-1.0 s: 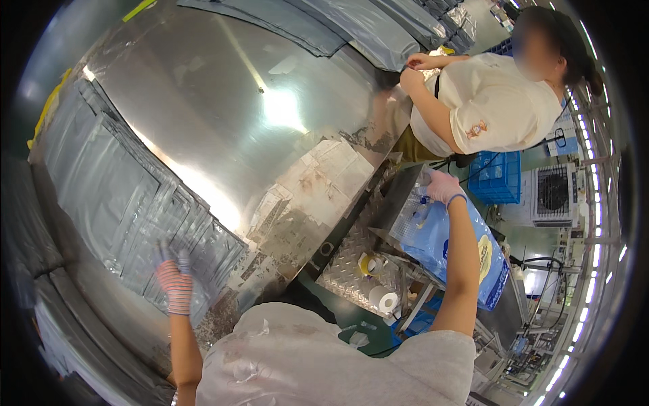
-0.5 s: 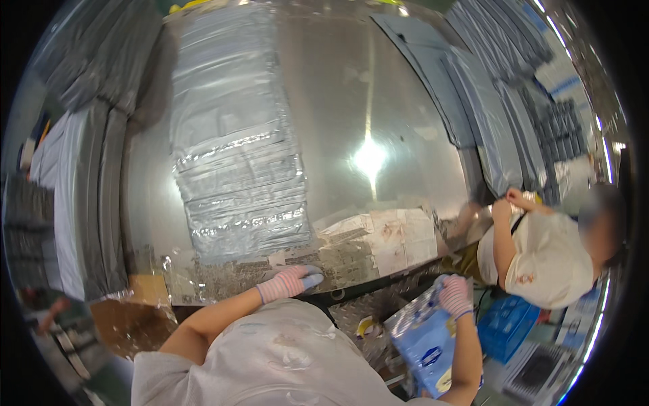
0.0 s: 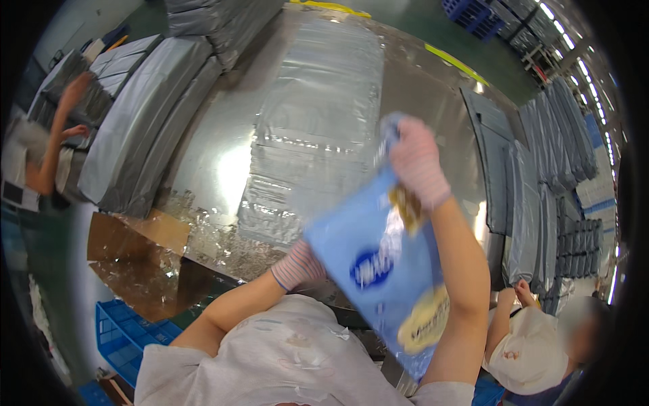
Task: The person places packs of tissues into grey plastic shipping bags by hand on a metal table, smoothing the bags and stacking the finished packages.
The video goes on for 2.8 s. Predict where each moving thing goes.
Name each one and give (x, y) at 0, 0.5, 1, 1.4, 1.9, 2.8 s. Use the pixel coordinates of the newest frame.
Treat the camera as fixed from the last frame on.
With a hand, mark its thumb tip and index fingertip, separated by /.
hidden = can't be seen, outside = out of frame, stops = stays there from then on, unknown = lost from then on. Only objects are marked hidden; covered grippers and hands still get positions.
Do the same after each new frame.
blue Manhua tissue pack: (390, 274) (354, 193) (319, 223) (300, 226) (296, 220) (291, 217)
left hand: (329, 233)/(351, 231) (307, 230)/(305, 213) (281, 247)/(271, 219) (255, 218)/(255, 208) (268, 139)/(271, 127) (272, 131)/(268, 128)
right hand: (392, 133)/(393, 134) (385, 188)/(401, 193) (337, 230)/(358, 241) (329, 240)/(337, 248) (361, 143)/(362, 142) (355, 152)/(358, 144)

